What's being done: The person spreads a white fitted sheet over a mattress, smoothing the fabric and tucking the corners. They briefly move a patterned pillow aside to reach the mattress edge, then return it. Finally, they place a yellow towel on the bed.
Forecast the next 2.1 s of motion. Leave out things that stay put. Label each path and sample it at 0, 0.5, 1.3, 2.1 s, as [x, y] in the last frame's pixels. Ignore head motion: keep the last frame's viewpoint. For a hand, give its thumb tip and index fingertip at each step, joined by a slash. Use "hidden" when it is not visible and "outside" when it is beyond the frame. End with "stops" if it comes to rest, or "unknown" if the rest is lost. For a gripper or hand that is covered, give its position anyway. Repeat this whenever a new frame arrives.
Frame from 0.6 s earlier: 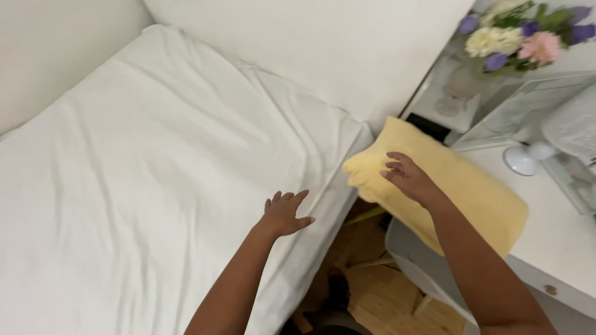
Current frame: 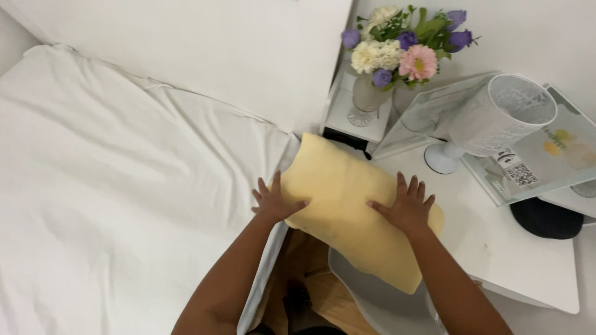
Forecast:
yellow towel: [359, 209] [364, 187] [204, 194] [84, 306]
left hand: [307, 207]/[279, 173] [316, 178]/[291, 164] [42, 228]/[46, 207] [120, 330]/[137, 314]
right hand: [367, 206]/[400, 174] [369, 189]/[387, 172] [256, 108]/[258, 112] [214, 307]/[185, 289]

